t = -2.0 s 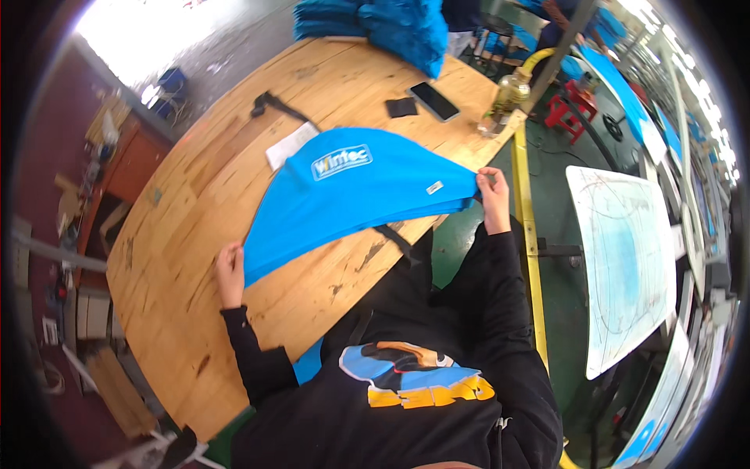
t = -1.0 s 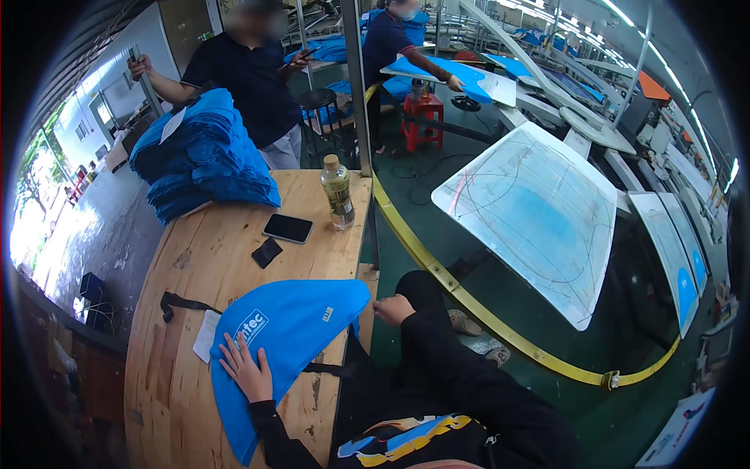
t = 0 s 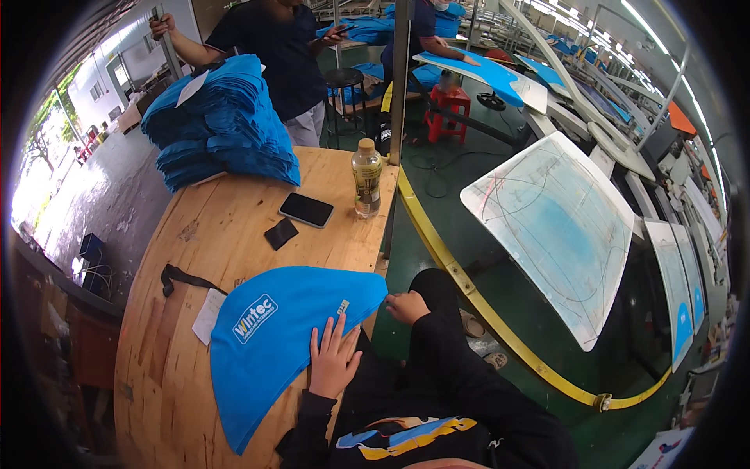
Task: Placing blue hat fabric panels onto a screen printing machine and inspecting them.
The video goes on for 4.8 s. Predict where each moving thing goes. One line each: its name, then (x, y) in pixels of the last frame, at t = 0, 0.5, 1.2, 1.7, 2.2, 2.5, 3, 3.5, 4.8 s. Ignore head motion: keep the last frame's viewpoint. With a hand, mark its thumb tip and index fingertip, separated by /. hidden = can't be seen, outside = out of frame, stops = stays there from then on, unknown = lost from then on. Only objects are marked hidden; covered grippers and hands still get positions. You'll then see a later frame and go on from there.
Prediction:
blue Wintec fabric panel: (682, 331) (682, 331) (682, 331) (682, 331) (682, 331) (682, 331) (682, 331) (529, 242) (396, 351)
left hand: (359, 354)/(357, 329) (360, 354)/(357, 329) (362, 351)/(359, 329) outside outside (394, 438)/outside (489, 204)/(486, 189) (472, 187)/(472, 180) (209, 365)/(211, 356)
right hand: (389, 309)/(390, 302) (388, 307)/(391, 302) (388, 308)/(389, 301) (387, 305)/(388, 298) (384, 305)/(384, 298) (411, 306)/(408, 293) (590, 326)/(596, 319) (592, 332)/(595, 334) (481, 229)/(464, 219)

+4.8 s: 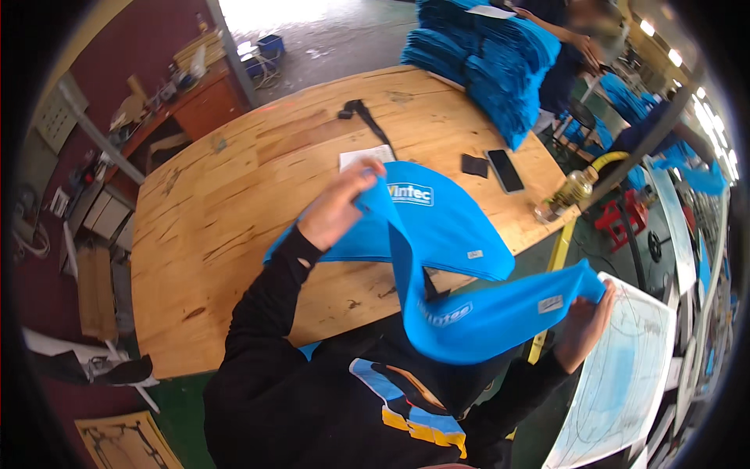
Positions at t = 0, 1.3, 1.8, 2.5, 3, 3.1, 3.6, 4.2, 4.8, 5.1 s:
blue Wintec fabric panel: (451, 326) (405, 249) (421, 177) (417, 219) stops
left hand: (372, 178)/(380, 175) (214, 200)/(222, 182) (223, 170)/(230, 161) (270, 232)/(270, 230) (367, 216)/(366, 193) (373, 218)/(373, 192) (344, 220)/(337, 193) (437, 290)/(451, 276) stops
right hand: (612, 298)/(607, 281) (605, 274)/(603, 259) (596, 238)/(590, 230) (530, 281)/(528, 279) (482, 227)/(495, 212) (464, 229)/(480, 210) (476, 236)/(494, 220) (505, 287)/(513, 290) stops

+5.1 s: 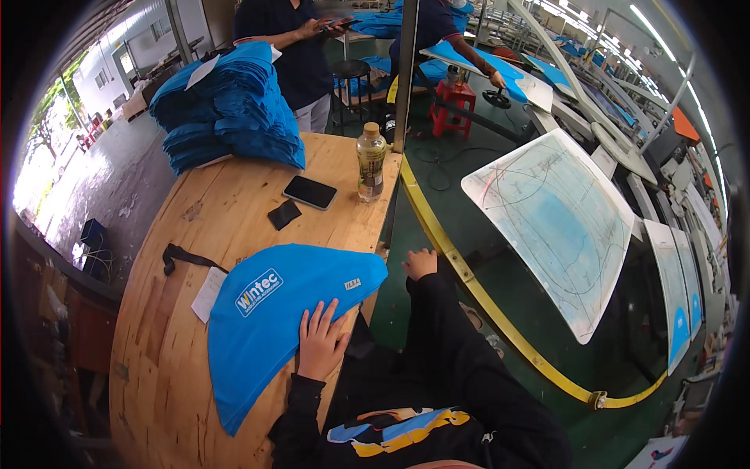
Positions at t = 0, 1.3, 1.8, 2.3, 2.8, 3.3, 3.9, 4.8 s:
blue Wintec fabric panel: (679, 333) (679, 333) (679, 333) (679, 333) (679, 333) (679, 333) (679, 333) (549, 232)
right hand: (404, 263)/(412, 259) (406, 262)/(412, 259) (405, 262)/(412, 259) (405, 261)/(411, 258) (403, 265)/(407, 261) (480, 271)/(476, 264) (574, 323)/(586, 316) (579, 279)/(582, 277)

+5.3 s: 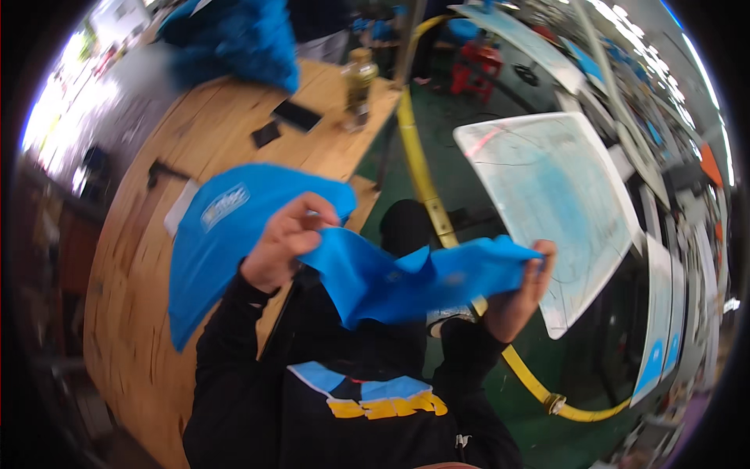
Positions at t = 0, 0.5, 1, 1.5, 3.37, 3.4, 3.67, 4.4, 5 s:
blue Wintec fabric panel: (404, 281) (136, 259) (216, 234) (225, 235) (233, 223) stops
left hand: (312, 241)/(323, 217) (81, 311)/(74, 296) (160, 326)/(161, 319) (172, 334)/(171, 328) (266, 252)/(260, 224) (285, 256)/(282, 228) (330, 279)/(337, 262) stops
right hand: (531, 253)/(528, 250) (381, 78)/(374, 74) (362, 176)/(361, 179) (371, 189)/(371, 190) (385, 188)/(392, 178) (387, 195)/(395, 186) (383, 209)/(395, 208) stops

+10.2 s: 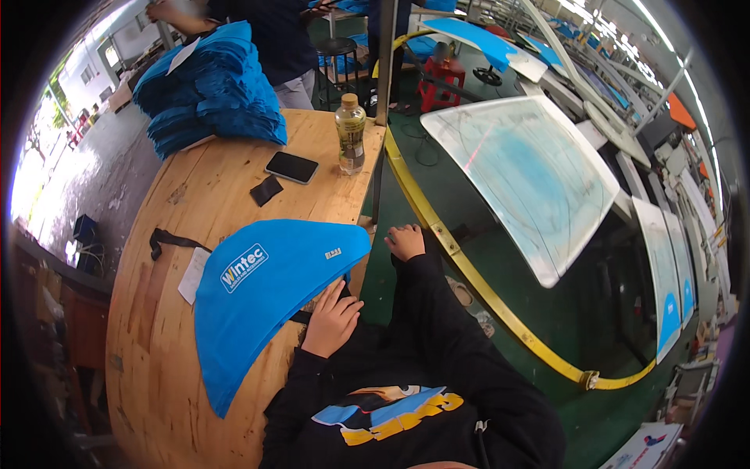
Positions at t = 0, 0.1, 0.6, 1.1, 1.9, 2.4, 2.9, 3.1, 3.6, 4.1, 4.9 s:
blue Wintec fabric panel: (669, 319) (669, 319) (669, 319) (669, 319) (573, 204) (551, 210) (387, 333) (321, 326) (234, 289) (247, 294) (252, 289)
left hand: (357, 314)/(361, 303) (357, 315)/(362, 305) (440, 270)/(454, 260) (490, 197)/(492, 179) (481, 164)/(481, 158) (510, 231)/(514, 226) (229, 330)/(227, 325) (144, 360)/(138, 348) (184, 393)/(184, 386) (205, 394)/(204, 389) (249, 315)/(234, 296)
right hand: (387, 239)/(392, 234) (386, 243)/(389, 237) (456, 261)/(454, 253) (591, 307)/(597, 302) (579, 289)/(582, 288) (543, 235)/(543, 232) (514, 237)/(504, 233) (431, 178)/(423, 171) (375, 205)/(371, 202) (379, 218)/(380, 211) (254, 300)/(245, 273)

